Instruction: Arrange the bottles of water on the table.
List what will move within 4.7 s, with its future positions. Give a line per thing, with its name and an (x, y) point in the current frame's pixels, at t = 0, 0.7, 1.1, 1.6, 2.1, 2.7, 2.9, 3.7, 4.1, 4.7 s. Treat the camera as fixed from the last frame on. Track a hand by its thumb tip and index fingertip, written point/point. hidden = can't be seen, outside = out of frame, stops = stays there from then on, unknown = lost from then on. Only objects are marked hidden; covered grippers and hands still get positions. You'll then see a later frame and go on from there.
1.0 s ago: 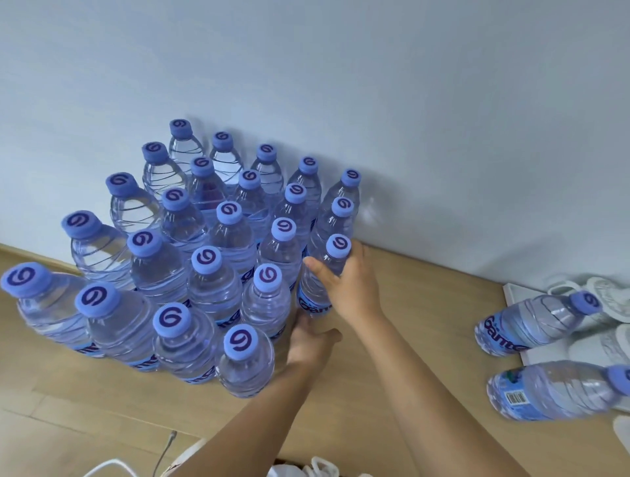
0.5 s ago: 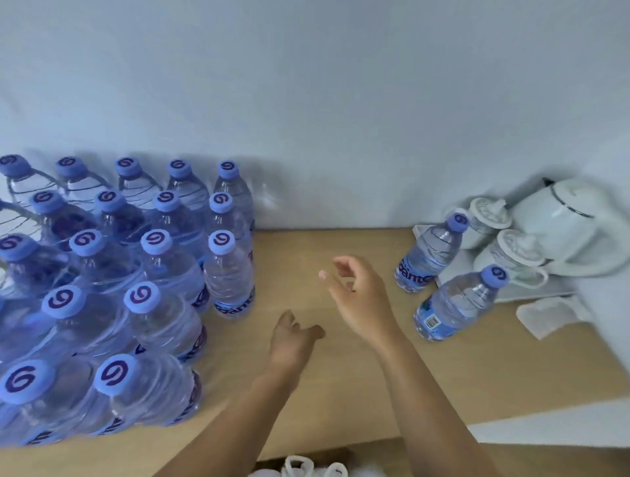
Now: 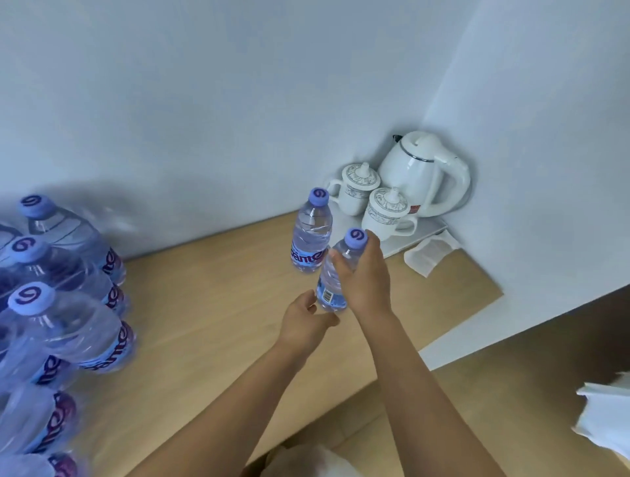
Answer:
clear water bottle with blue cap: (340, 271) (227, 314) (139, 324) (103, 344) (94, 382) (91, 380) (98, 376) (68, 390) (67, 382) (67, 382)
clear water bottle with blue cap: (311, 232) (311, 232) (311, 232) (311, 232) (311, 232) (311, 232) (311, 232) (311, 232) (311, 232) (308, 246)
left hand: (335, 316)/(321, 289) (243, 400)/(239, 354) (163, 428)/(143, 360) (155, 414)/(82, 389) (134, 439)/(117, 413) (129, 430)/(118, 395) (141, 426)/(129, 399) (136, 431)/(129, 403) (190, 396)/(190, 383) (250, 323)/(225, 307)
right hand: (333, 248)/(359, 232) (216, 237)/(218, 249) (103, 281)/(121, 272) (60, 311)/(67, 301) (49, 415)/(62, 360) (51, 413)/(49, 355) (67, 409)/(47, 355) (61, 411)/(46, 356) (163, 305)/(182, 271) (294, 234)/(312, 218)

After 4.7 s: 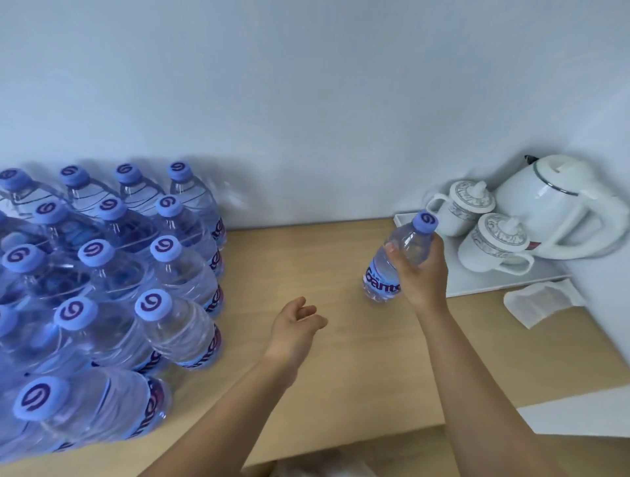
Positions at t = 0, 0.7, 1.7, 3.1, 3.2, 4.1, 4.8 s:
clear water bottle with blue cap: (398, 259) (210, 400) (146, 416) (122, 443) stops
left hand: (324, 320)/(302, 298) outside/(203, 425) (143, 464)/(142, 422) outside outside outside/(36, 448) outside/(15, 415)
right hand: (387, 243)/(410, 231) (152, 396)/(204, 372) (101, 427)/(179, 349) outside/(194, 390) outside/(182, 424) outside/(105, 450) (70, 406)/(56, 403)

